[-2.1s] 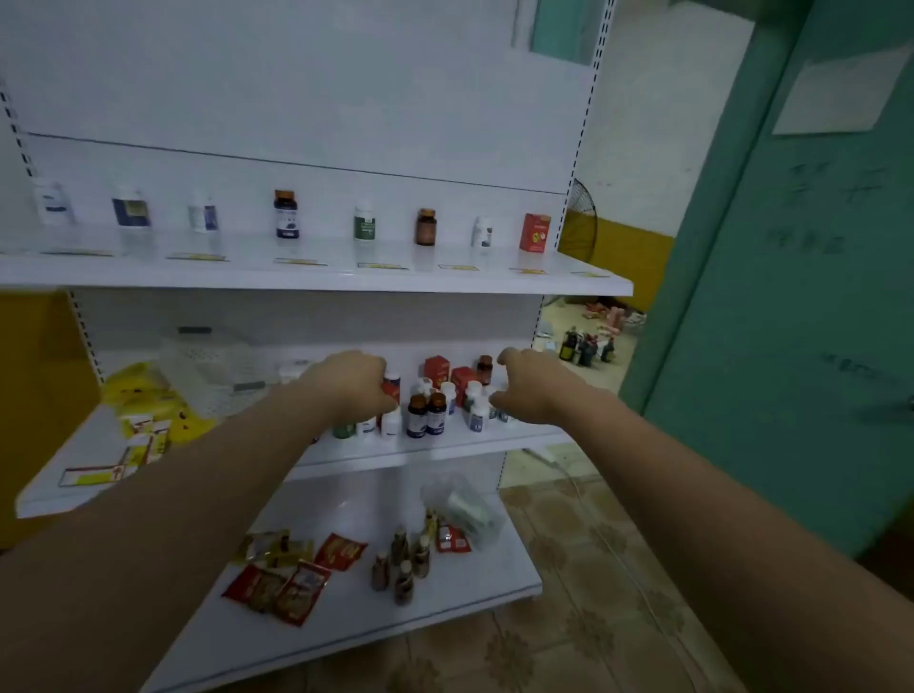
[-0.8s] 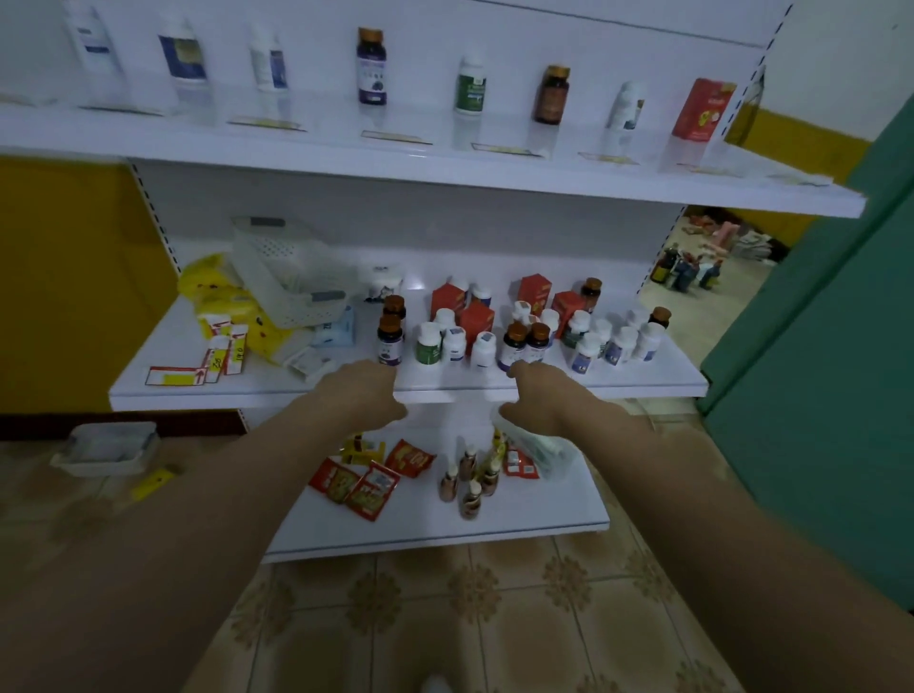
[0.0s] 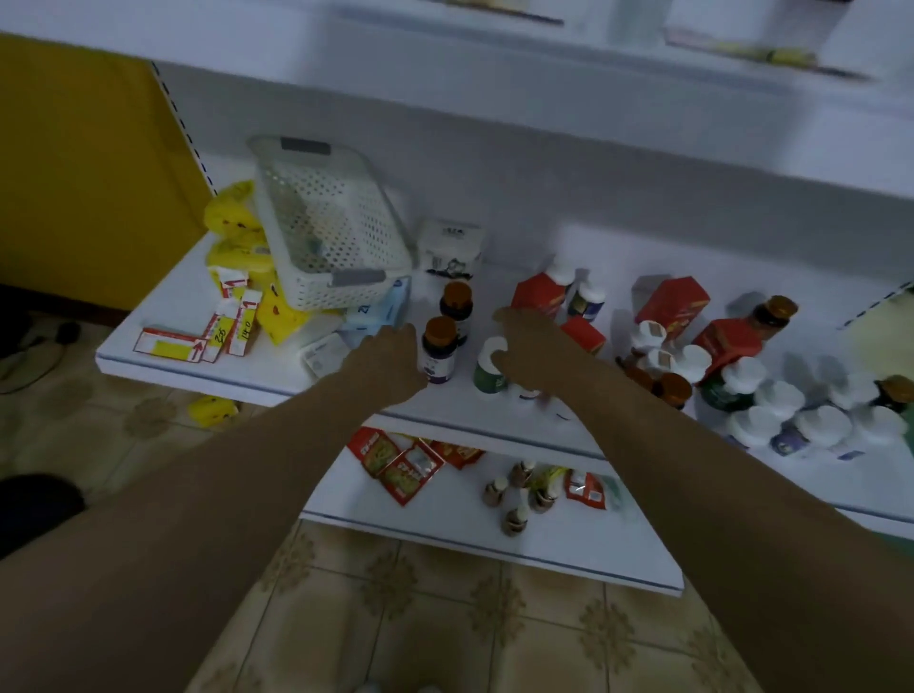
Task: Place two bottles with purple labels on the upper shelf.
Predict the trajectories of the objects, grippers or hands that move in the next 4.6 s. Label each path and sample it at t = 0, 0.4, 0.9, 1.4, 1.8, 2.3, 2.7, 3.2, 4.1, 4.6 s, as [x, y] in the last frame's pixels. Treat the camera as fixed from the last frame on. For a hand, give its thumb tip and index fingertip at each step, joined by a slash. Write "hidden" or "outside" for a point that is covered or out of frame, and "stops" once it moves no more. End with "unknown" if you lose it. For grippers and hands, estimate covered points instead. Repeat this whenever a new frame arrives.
purple-label bottle with orange cap: [438, 350] [438, 350] [430, 342] [360, 317] [32, 354] hidden hidden outside outside outside
purple-label bottle with orange cap: [456, 309] [456, 309] [464, 310] [459, 318] [329, 383] hidden hidden hidden outside outside
left hand: [427, 376]/[406, 339] [442, 355]/[424, 321] [445, 357]/[434, 327] [388, 287]/[394, 282] [17, 95]/[176, 272] unknown
right hand: [497, 354]/[499, 319] [470, 314]/[464, 283] [461, 304]/[469, 286] [460, 258]/[464, 271] [381, 132]/[298, 256] unknown

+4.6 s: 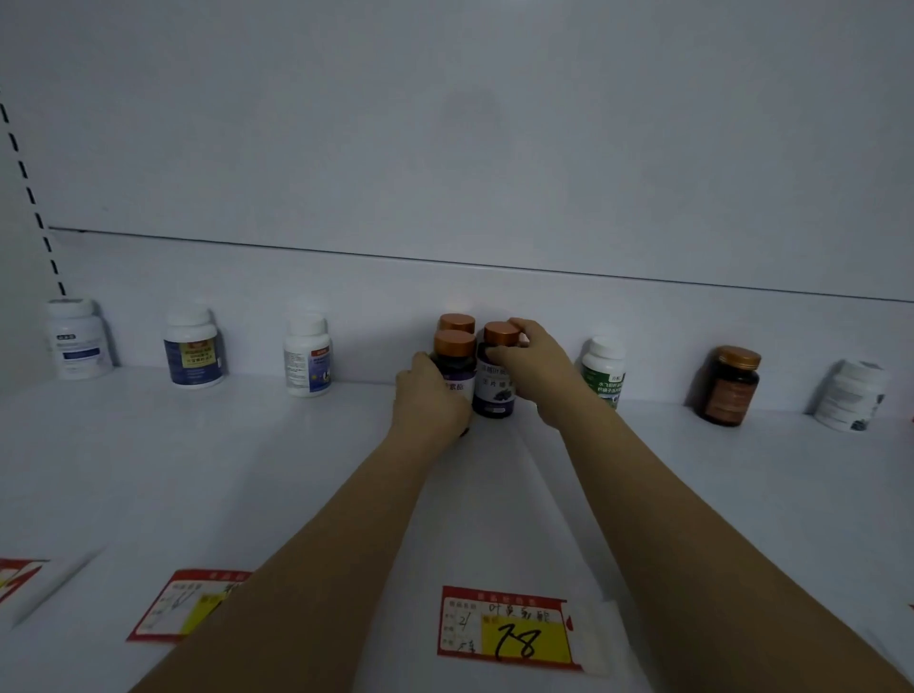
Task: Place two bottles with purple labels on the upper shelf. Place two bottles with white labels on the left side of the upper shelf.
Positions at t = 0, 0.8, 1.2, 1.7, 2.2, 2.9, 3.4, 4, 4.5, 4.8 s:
left hand: [468, 406]/[441, 370] [480, 416]/[445, 380] [475, 418]/[443, 384] [462, 419]/[434, 385] [463, 420]/[430, 386] [442, 364]/[424, 360] [440, 329]/[429, 343] [427, 613]/[403, 581] outside outside
right hand: [492, 351]/[503, 325] [484, 369]/[505, 334] [485, 369]/[507, 332] [487, 368]/[505, 335] [485, 376]/[510, 352] [518, 383]/[525, 381] [483, 444]/[489, 426] [593, 640]/[597, 587] outside outside

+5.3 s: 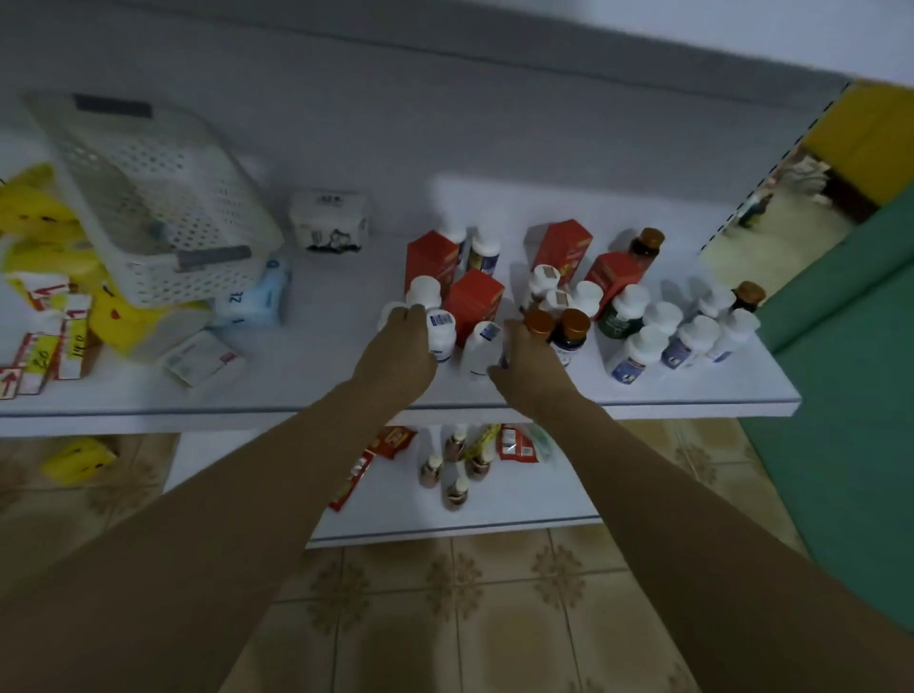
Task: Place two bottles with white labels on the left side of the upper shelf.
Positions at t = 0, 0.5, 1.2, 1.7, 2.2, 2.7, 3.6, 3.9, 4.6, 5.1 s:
white bottle with blue-striped white label: [441, 336] [447, 346] [471, 301] hidden hidden hidden outside outside outside outside
white bottle with blue-striped white label: [481, 350] [476, 356] [658, 269] hidden hidden hidden outside outside outside outside
left hand: [426, 350]/[417, 320] [450, 349]/[437, 317] [591, 63]/[581, 209] unknown
right hand: [489, 371]/[500, 332] [472, 354]/[482, 323] [607, 32]/[601, 154] unknown

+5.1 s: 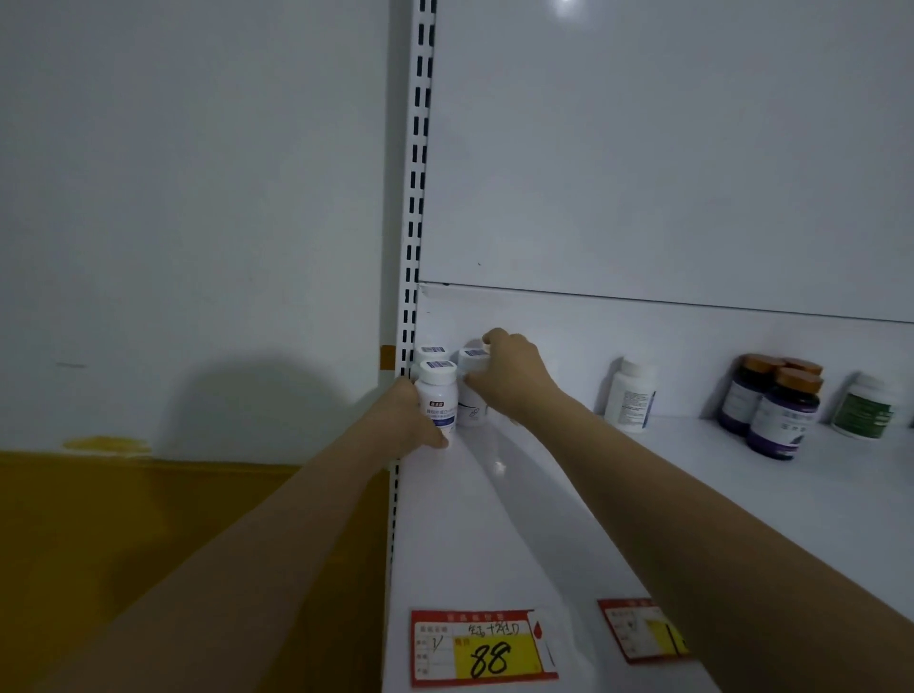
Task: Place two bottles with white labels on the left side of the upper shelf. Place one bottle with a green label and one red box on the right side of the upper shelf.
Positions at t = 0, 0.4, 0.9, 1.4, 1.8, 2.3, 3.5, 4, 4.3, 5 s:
left hand: [449, 445]/[429, 398] [448, 448]/[423, 416] [798, 609]/[694, 511] outside outside outside outside outside unknown
right hand: [469, 367]/[485, 341] [531, 421]/[537, 408] [878, 601]/[856, 547] outside outside outside outside outside outside outside

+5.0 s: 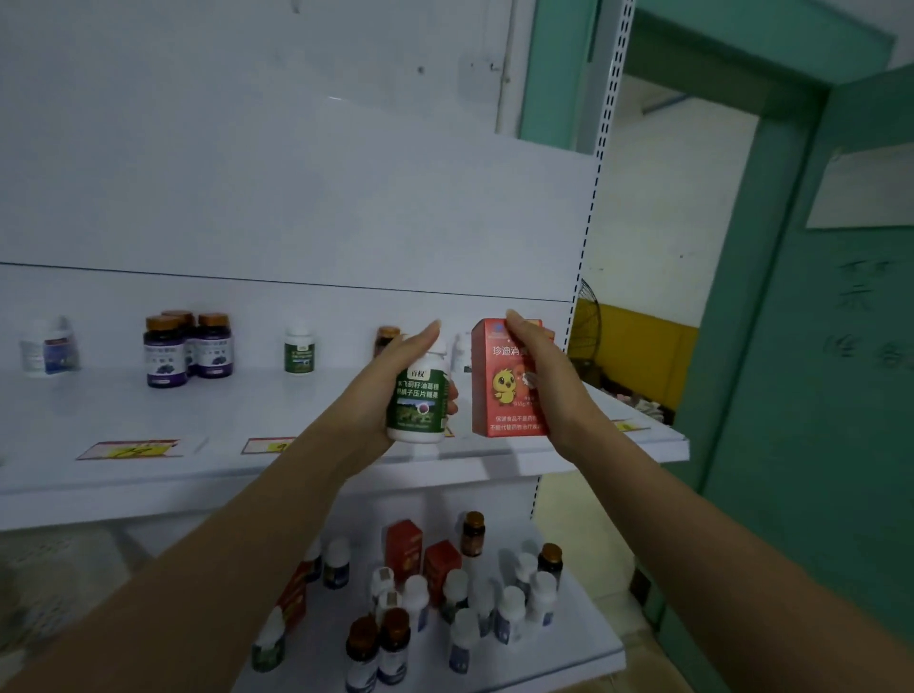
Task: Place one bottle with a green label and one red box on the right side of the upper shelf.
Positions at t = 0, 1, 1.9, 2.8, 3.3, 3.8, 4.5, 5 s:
white bottle with green label: [418, 396] [559, 343] [529, 355] [518, 361] [499, 366] [417, 367] [332, 359] [337, 344]
red box with yellow cartoon: [510, 377] [582, 364] [563, 352] stops
left hand: [443, 328]/[453, 357] [576, 316]/[566, 322] [539, 334]/[529, 336] [528, 340]/[517, 344] [512, 343]/[495, 345] [430, 343]/[413, 346] [346, 344]/[332, 338] [352, 329]/[337, 322]
right hand: [506, 322]/[492, 352] [582, 339]/[581, 339] [563, 339]/[568, 325] [562, 367]/[559, 358] [554, 369]/[555, 365] [467, 372]/[472, 366] [364, 374]/[373, 368] [361, 370]/[370, 369]

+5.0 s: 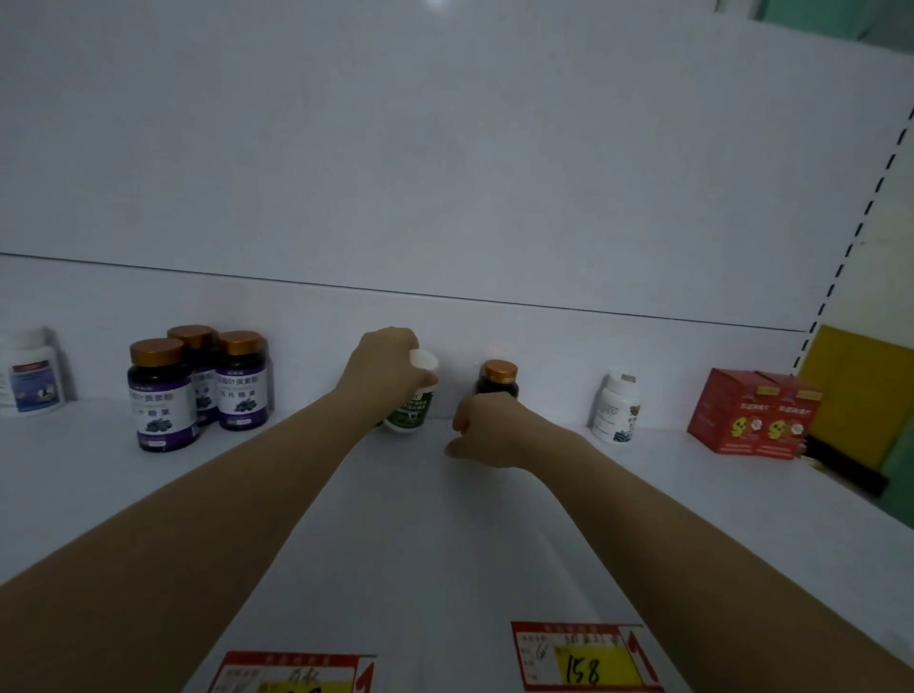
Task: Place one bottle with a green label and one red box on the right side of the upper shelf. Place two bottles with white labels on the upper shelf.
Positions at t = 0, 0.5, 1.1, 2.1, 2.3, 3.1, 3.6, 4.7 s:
left hand: [436, 370]/[414, 354] [406, 365]/[408, 366] [404, 393]/[417, 361] outside outside outside outside unknown
right hand: [446, 442]/[460, 433] [442, 448]/[456, 442] [454, 443]/[460, 430] outside outside outside outside unknown

